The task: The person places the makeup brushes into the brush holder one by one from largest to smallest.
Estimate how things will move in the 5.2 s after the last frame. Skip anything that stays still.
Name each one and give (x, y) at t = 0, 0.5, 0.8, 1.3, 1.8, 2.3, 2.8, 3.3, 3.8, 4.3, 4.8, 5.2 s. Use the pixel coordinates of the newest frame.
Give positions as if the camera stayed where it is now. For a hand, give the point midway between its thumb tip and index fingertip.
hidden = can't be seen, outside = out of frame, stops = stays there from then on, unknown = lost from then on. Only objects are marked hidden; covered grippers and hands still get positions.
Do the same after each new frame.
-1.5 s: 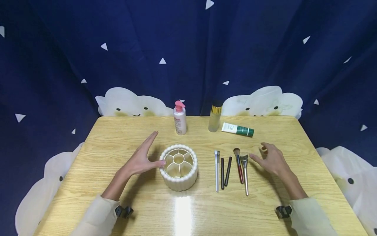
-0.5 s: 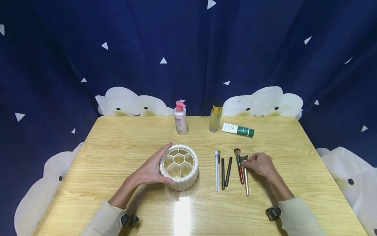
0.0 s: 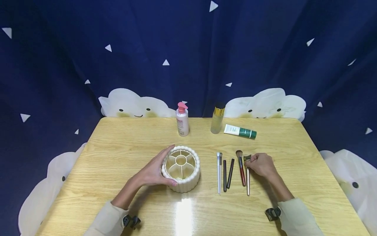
silver wide-head makeup brush: (248, 175) (250, 171) (250, 161) (233, 150) (215, 139) (199, 137) (194, 145) (189, 150) (188, 153) stops
right hand: (249, 164) (251, 159) (251, 147) (236, 137) (222, 130) (210, 129) (202, 138) (193, 144) (191, 150) (192, 149) (214, 144) (234, 149)

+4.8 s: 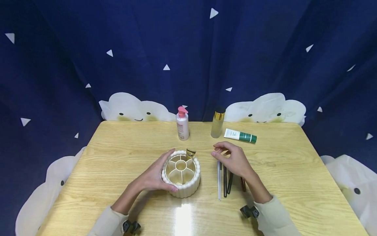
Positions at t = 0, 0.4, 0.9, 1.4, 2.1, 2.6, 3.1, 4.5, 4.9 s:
red-handled powder brush: (243, 183) (243, 183) (242, 174) (241, 173) (243, 169) (233, 161) (218, 151) (194, 158) (192, 160)
right hand: (214, 149) (234, 154) (243, 166) (242, 167) (245, 162) (236, 154) (222, 147) (198, 155) (196, 161)

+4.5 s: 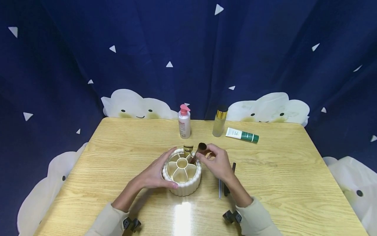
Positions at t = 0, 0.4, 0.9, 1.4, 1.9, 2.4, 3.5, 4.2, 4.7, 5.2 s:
slim black makeup stick: (233, 168) (233, 168) (233, 168) (233, 168) (233, 168) (234, 179) (236, 177) (230, 165) (217, 155) (203, 156)
right hand: (200, 153) (198, 159) (196, 159) (210, 155) (228, 157) (236, 166) (236, 167) (233, 153) (224, 145) (212, 148)

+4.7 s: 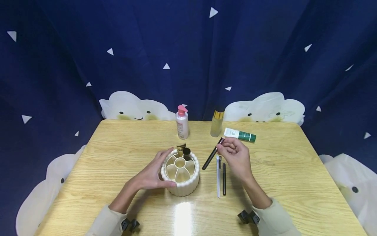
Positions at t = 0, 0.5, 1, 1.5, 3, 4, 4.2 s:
slim black makeup stick: (213, 153) (200, 155) (196, 161) (192, 167) stops
right hand: (221, 144) (209, 147) (203, 154) (198, 161) (210, 159) (226, 167) (226, 169)

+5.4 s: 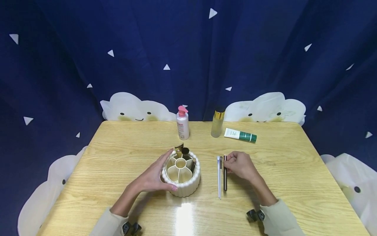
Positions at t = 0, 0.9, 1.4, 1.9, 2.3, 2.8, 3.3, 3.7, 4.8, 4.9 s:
slim dark brown makeup stick: (225, 173) (211, 157) (202, 157) (197, 161) (194, 165) stops
right hand: (227, 163) (217, 146) (210, 148) (206, 154) (201, 160) (196, 167) (199, 166) (212, 158) (223, 163) (223, 164)

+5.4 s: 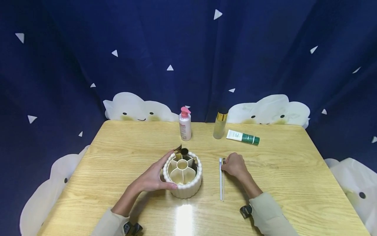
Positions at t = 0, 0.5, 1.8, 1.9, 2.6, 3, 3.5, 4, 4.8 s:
thin white brush with dark tip: (223, 180) (226, 179) (215, 164) (211, 165) (201, 162) (197, 168) stops
right hand: (227, 168) (227, 167) (221, 150) (221, 149) (212, 152) (205, 159) (200, 167) (201, 170) (221, 159)

